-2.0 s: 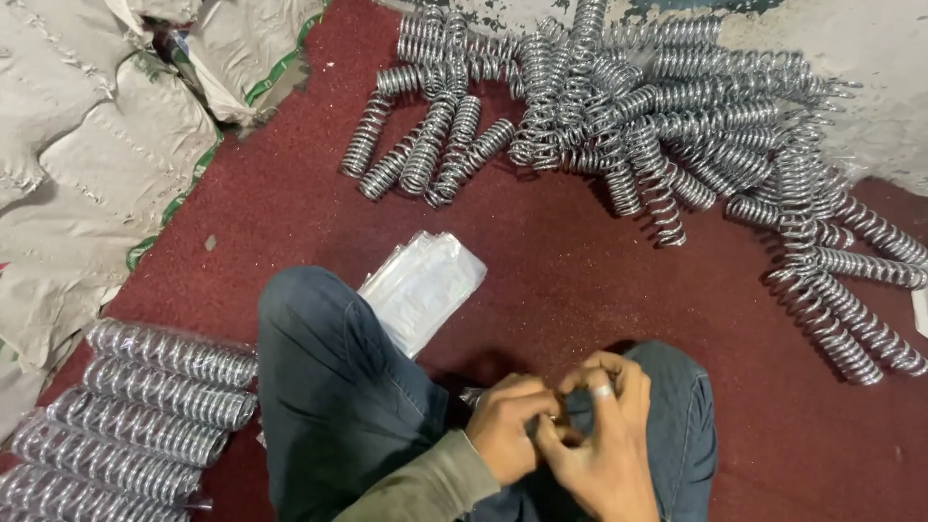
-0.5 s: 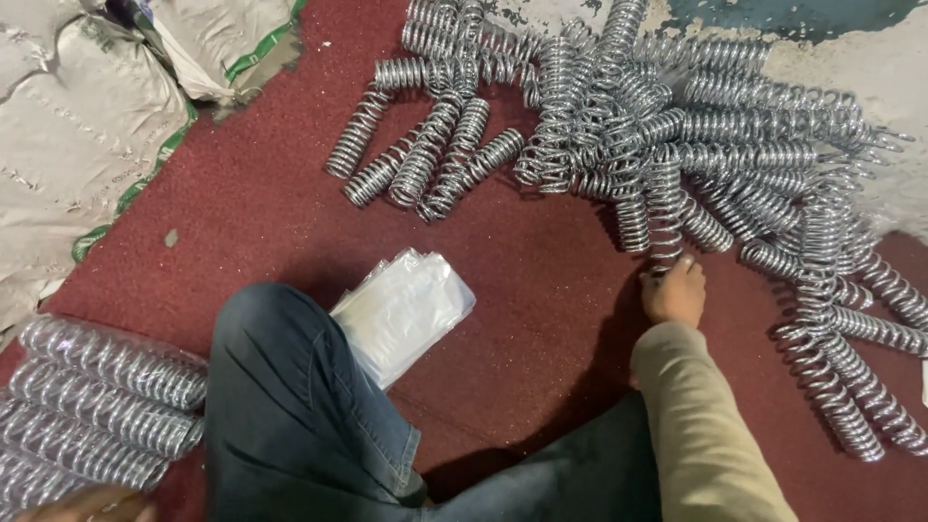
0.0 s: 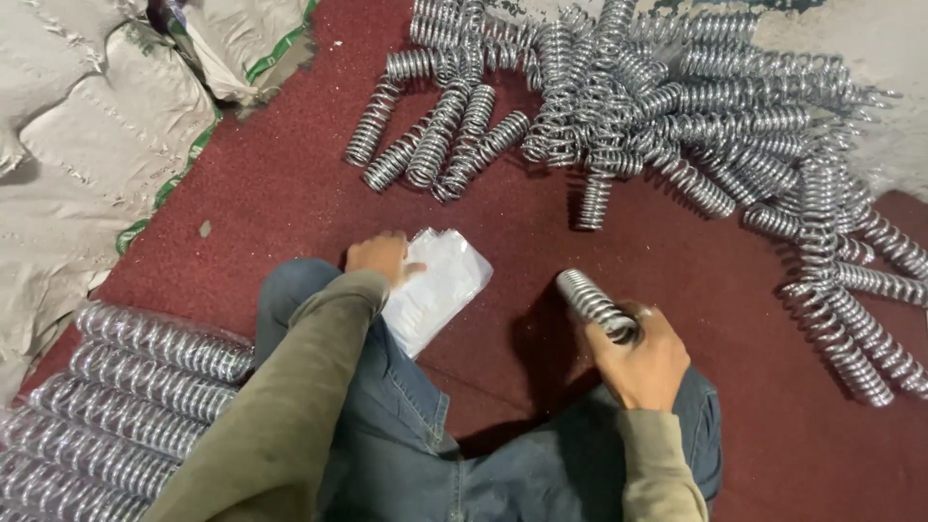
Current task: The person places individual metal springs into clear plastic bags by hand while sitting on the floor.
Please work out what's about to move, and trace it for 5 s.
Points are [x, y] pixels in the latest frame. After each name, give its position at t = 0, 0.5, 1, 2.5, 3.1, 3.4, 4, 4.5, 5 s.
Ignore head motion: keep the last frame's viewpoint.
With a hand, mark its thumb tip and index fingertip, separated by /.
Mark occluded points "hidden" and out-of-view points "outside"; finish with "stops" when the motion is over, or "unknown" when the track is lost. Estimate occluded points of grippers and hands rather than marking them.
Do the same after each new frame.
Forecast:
silver metal coil spring: [597, 307] [524, 359] [531, 377] [523, 357] [516, 324] [519, 382] [513, 414] [501, 408] [477, 418]
clear plastic bag: hidden [425, 279] [487, 348] [511, 348] [518, 318] [517, 378] [511, 411] [498, 404] [478, 417]
left hand: [418, 265]/[398, 253] [393, 253]/[391, 259] [460, 310]/[463, 307] [483, 352]/[476, 332] [519, 380]/[494, 333] [527, 435]/[520, 377] [492, 434]/[535, 418] [548, 419]/[557, 408] [501, 428]/[496, 400]
right hand: [584, 328]/[612, 311] [503, 343]/[533, 338] [524, 326]/[543, 301] [511, 357]/[525, 341] [493, 414]/[532, 352] [537, 390]/[526, 381] [528, 494]/[546, 447] [521, 436]/[523, 434] [516, 429]/[525, 378]

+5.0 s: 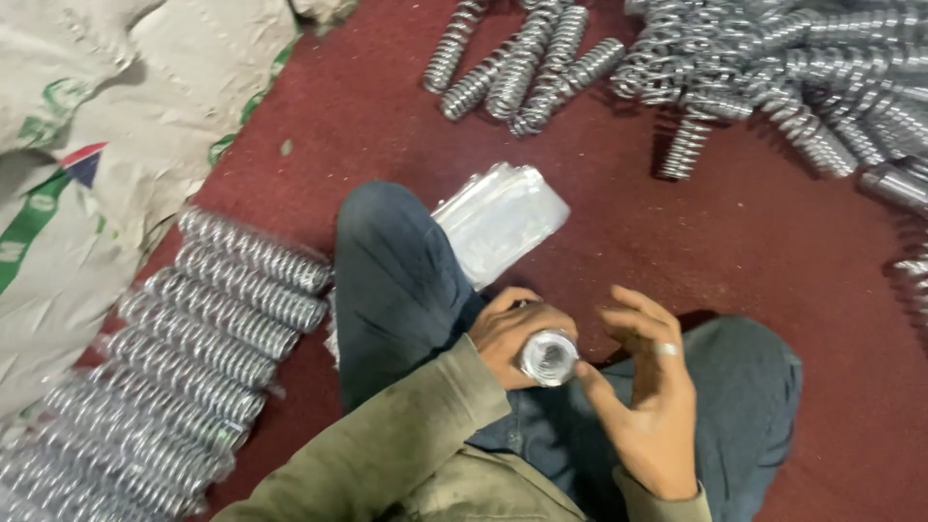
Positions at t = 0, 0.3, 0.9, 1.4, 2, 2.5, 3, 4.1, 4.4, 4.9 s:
silver metal coil spring: [545, 352] [236, 291] [202, 411] hidden hidden hidden hidden hidden hidden hidden
silver metal coil spring: [689, 138] [689, 138] [685, 134] [650, 227] [581, 282] [589, 289] [589, 289] [572, 292] [580, 291] [584, 275]
clear plastic bag: [545, 352] [238, 291] [201, 413] hidden hidden hidden hidden hidden hidden hidden
clear plastic bag: hidden hidden hidden hidden [496, 221] [537, 278] [584, 432] [564, 283] [571, 286] [577, 274]
left hand: [567, 365]/[566, 338] [297, 326]/[312, 329] [260, 412]/[236, 378] [479, 220]/[463, 198] [472, 198]/[467, 199] [533, 247]/[546, 223] [590, 374]/[593, 378] [520, 285]/[522, 267] [540, 307]/[559, 262] [576, 360]/[554, 281]
right hand: [588, 366]/[605, 318] [589, 358]/[588, 348] [660, 176]/[703, 155] [621, 271]/[679, 262] [545, 298]/[563, 261] [564, 272]/[596, 241] [626, 372]/[632, 382] [566, 286]/[573, 263] [578, 292]/[588, 276] [578, 336]/[581, 287]

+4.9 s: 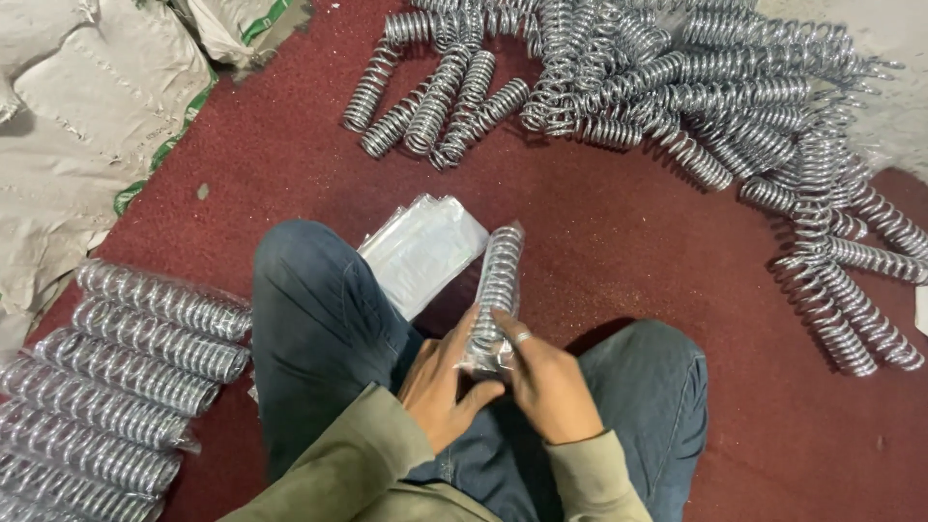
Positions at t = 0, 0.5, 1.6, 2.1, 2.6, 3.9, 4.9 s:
silver metal coil spring: [496, 297] [494, 356] hidden hidden hidden hidden hidden
silver metal coil spring: [825, 316] [825, 316] [825, 316] [824, 290] [799, 314] [603, 291] [591, 288]
silver metal coil spring: [871, 315] [871, 315] [871, 315] [871, 315] [843, 325] [616, 245] [619, 237]
clear plastic bag: [496, 297] [492, 355] hidden hidden hidden hidden hidden
left hand: [501, 381]/[476, 306] [532, 373]/[534, 378] unknown
right hand: [502, 357]/[500, 309] [523, 383]/[536, 379] [631, 364]/[633, 347] [805, 323]/[868, 303] [789, 345]/[865, 319] [582, 307]/[615, 234] [568, 297]/[564, 268]

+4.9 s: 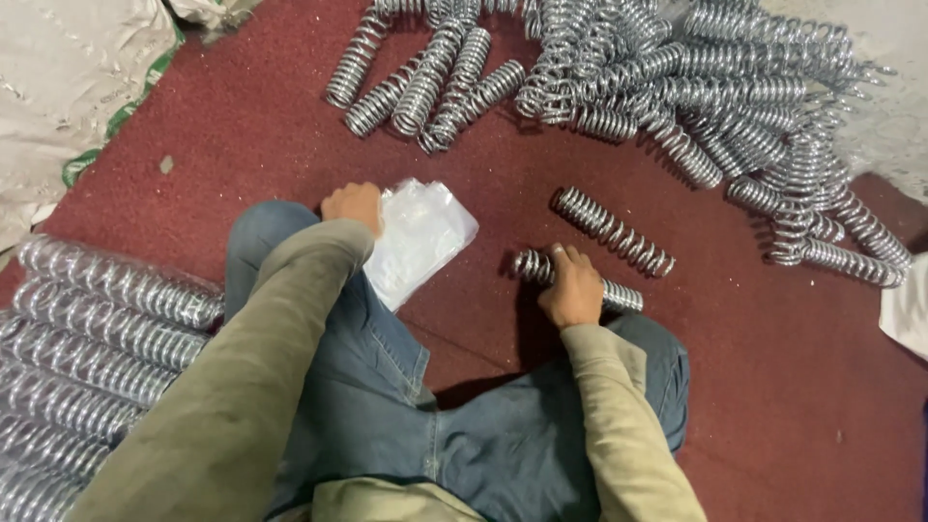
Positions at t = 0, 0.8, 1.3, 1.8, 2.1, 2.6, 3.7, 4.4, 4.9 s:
silver metal coil spring: [576, 283] [503, 306] [503, 306] [503, 306] [503, 306] [506, 284] [496, 306] [497, 305] [475, 369]
clear plastic bag: [410, 238] [469, 326] [459, 443] [443, 412] [494, 396] [526, 288] [496, 300] [497, 299] [472, 365]
left hand: [375, 219]/[372, 216] [443, 288]/[461, 272] [501, 385]/[508, 396] [480, 315]/[480, 332] [501, 286]/[500, 293] [470, 284]/[470, 290] [454, 297]/[458, 306] [481, 329]/[478, 291] [485, 404]/[465, 327]
right hand: [552, 290]/[550, 261] [529, 279]/[547, 261] [549, 366]/[543, 377] [522, 357]/[520, 365] [542, 299]/[539, 306] [511, 291]/[515, 282] [490, 315]/[503, 310] [494, 337]/[493, 329] [494, 362]/[484, 346]

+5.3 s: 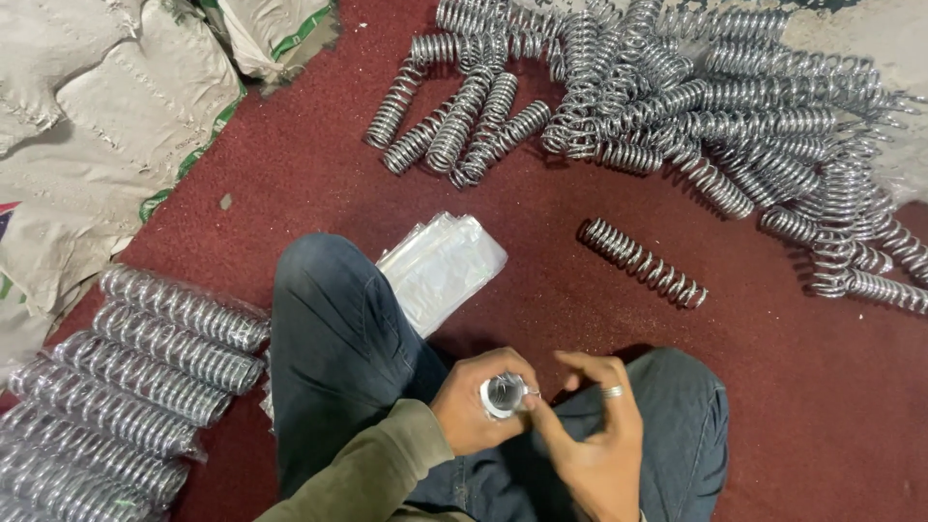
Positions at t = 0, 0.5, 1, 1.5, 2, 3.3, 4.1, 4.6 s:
silver metal coil spring: [502, 394] [170, 368] [111, 435] [124, 446] stops
silver metal coil spring: [644, 262] [644, 262] [644, 262] [637, 259] [557, 313] [555, 327] [555, 327] [543, 313]
clear plastic bag: [502, 394] [174, 368] [111, 435] [124, 446] stops
clear plastic bag: hidden hidden hidden hidden [450, 275] [538, 450] [554, 414] [523, 299]
left hand: [538, 401]/[527, 384] [14, 403]/[30, 399] [192, 458]/[170, 410] [310, 318]/[332, 282] [448, 263]/[432, 257] [498, 407]/[526, 440] [549, 315]/[549, 326] [521, 301]/[515, 304]
right hand: [534, 394]/[560, 361] [536, 408]/[533, 393] [535, 413]/[528, 386] [631, 290]/[663, 253] [573, 334]/[591, 310] [601, 393]/[584, 400] [593, 323]/[586, 327] [548, 312]/[539, 321]

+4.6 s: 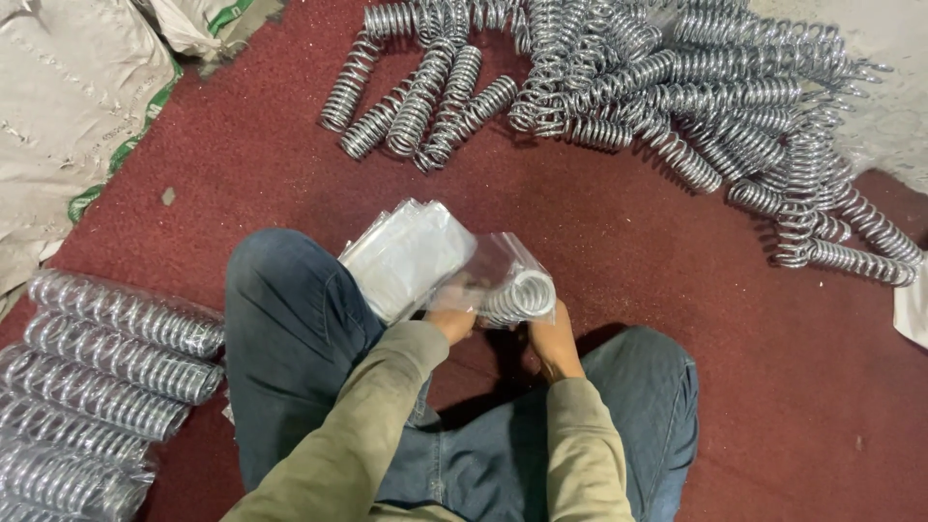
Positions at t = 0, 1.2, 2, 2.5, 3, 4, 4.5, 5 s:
silver metal coil spring: [516, 299] [515, 304] [529, 321] [523, 318] [520, 305] [496, 384] [93, 346] [53, 407]
clear plastic bag: [496, 284] [492, 313] [595, 331] [591, 329] [546, 304] [503, 377] [100, 343] [56, 408]
left hand: [494, 286]/[489, 290] [470, 290]/[476, 292] [518, 345]/[534, 293] [515, 339]/[516, 291] [504, 335]/[491, 289] [527, 391]/[532, 351] [151, 398]/[169, 354] [187, 416]/[158, 376]
right hand: [521, 296]/[513, 306] [530, 318]/[532, 319] [531, 344]/[537, 321] [516, 346]/[524, 323] [492, 352]/[501, 332] [521, 384]/[525, 328] [473, 402]/[476, 369] [446, 259]/[445, 245]

